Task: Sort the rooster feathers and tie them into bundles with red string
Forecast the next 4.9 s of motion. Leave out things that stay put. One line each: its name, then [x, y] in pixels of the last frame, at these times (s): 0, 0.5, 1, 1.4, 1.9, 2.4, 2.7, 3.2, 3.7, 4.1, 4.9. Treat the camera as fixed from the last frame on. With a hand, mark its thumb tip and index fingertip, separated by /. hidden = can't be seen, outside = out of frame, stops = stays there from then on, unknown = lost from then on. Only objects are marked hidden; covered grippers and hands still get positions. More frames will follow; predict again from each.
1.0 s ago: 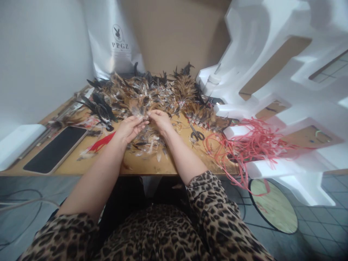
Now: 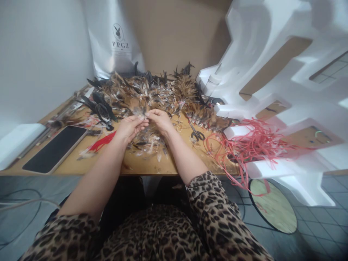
left hand: [145, 118]/[145, 118] [147, 121]/[146, 122] [144, 120]/[144, 121] [142, 119]/[142, 120] [141, 118]/[141, 119] [142, 118]/[141, 118] [144, 119]/[142, 120] [145, 119]/[145, 121] [147, 124]/[146, 124] [148, 122]/[148, 122] [149, 124]/[149, 124]
right hand: [146, 114]/[148, 114] [145, 115]/[147, 117] [168, 103]/[168, 104] [177, 124]/[175, 123] [166, 112]/[166, 115] [145, 117]/[147, 118] [145, 118]/[146, 120] [146, 118]/[148, 117] [146, 122]/[148, 121] [149, 115]/[155, 120] [147, 117]/[153, 122]

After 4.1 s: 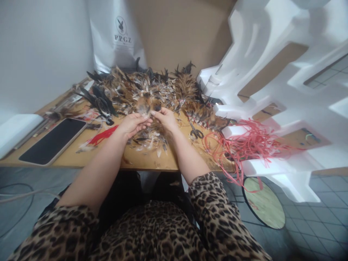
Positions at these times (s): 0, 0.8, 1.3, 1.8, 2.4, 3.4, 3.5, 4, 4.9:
bunch of brown rooster feathers: [144, 107] [143, 109] [144, 107] [136, 105] [129, 103] [118, 99] [119, 100] [121, 100] [109, 92]
left hand: [149, 118]/[149, 118] [150, 120]/[150, 120] [151, 120]/[150, 122] [144, 114]/[145, 116] [138, 109]/[138, 110] [128, 104]/[128, 105] [129, 105]/[128, 105] [130, 105]/[130, 106] [118, 96]/[119, 95]
right hand: [151, 111]/[156, 116] [148, 113]/[154, 118] [149, 112]/[155, 119] [174, 117]/[174, 119] [158, 128]/[157, 127] [154, 123]/[151, 122] [151, 125]/[147, 122] [153, 123]/[153, 125] [167, 113]/[166, 115]

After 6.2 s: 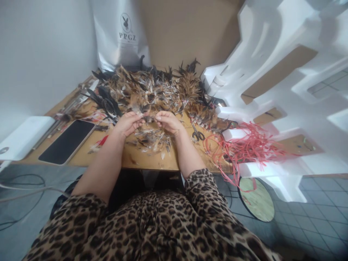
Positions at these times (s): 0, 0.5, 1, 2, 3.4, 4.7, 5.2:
bunch of brown rooster feathers: [135, 106] [141, 109] [141, 109] [141, 108] [144, 109] [120, 100] [128, 101]
left hand: [143, 116]/[143, 115] [147, 119]/[148, 119] [147, 119]/[146, 119] [147, 117]/[147, 117] [152, 119]/[151, 121] [130, 106]/[129, 109] [137, 109]/[137, 111]
right hand: [157, 118]/[157, 118] [157, 116]/[157, 117] [158, 110]/[156, 112] [155, 111]/[158, 114] [150, 115]/[153, 116] [140, 122]/[140, 121] [160, 107]/[162, 109]

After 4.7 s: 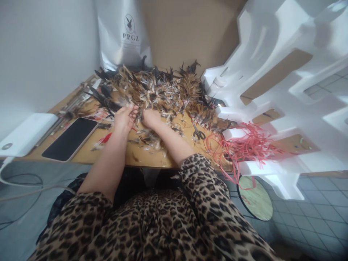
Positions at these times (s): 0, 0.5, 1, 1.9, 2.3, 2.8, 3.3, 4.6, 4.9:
bunch of brown rooster feathers: [123, 99] [131, 100] [140, 97] [138, 99] [140, 99] [147, 103] [148, 104] [141, 100] [142, 101]
left hand: [133, 104]/[132, 107] [140, 107]/[139, 109] [149, 104]/[148, 105] [146, 106]/[146, 107] [148, 107]/[148, 108] [154, 112]/[154, 113] [155, 113]/[155, 114] [149, 108]/[149, 110] [149, 108]/[149, 110]
right hand: [142, 121]/[142, 120] [161, 106]/[163, 108] [161, 112]/[163, 104] [169, 111]/[167, 109] [168, 110]/[166, 109] [157, 106]/[159, 107] [155, 108]/[157, 108] [159, 117]/[159, 117] [159, 115]/[158, 115]

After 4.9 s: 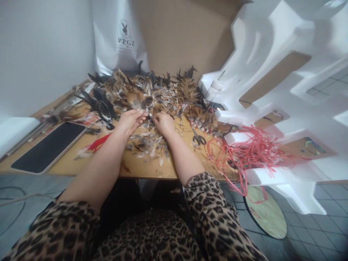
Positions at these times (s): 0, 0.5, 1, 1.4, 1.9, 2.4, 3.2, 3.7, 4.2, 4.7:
bunch of brown rooster feathers: [136, 103] [136, 104] [137, 104] [137, 105] [141, 106] stops
left hand: [144, 112]/[144, 113] [145, 113]/[145, 113] [145, 113]/[146, 114] [147, 114]/[146, 114] [147, 115]/[148, 116] [148, 115]/[149, 116] [150, 117]/[149, 117] [149, 118]/[149, 117] [150, 118]/[150, 118] [148, 118]/[148, 116]
right hand: [155, 118]/[155, 119] [153, 121]/[155, 119] [162, 111]/[162, 113] [156, 110]/[157, 112] [150, 113]/[151, 115] [152, 113]/[152, 115] [149, 114]/[152, 114] [148, 114]/[151, 114] [150, 113]/[153, 115] [153, 108]/[154, 110]

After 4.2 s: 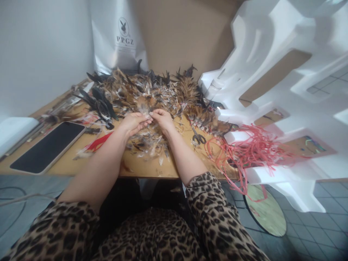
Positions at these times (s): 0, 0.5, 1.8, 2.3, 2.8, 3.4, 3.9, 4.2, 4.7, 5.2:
bunch of brown rooster feathers: [143, 106] [141, 107] [141, 106] [142, 105] [147, 105] [150, 105] [153, 103] [140, 102] [143, 104] [136, 101]
left hand: [150, 117]/[150, 117] [148, 117]/[147, 115] [148, 116]/[150, 116] [149, 116]/[149, 115] [154, 121]/[154, 122] [154, 122]/[153, 122] [152, 118]/[152, 118] [146, 113]/[147, 112] [149, 115]/[149, 114] [143, 111]/[145, 110]
right hand: [149, 112]/[152, 114] [153, 107]/[153, 109] [152, 108]/[152, 111] [151, 110]/[151, 111] [150, 115]/[154, 118] [148, 116]/[149, 115] [149, 112]/[152, 114] [148, 116]/[148, 109] [149, 116]/[150, 113] [161, 122]/[159, 121]

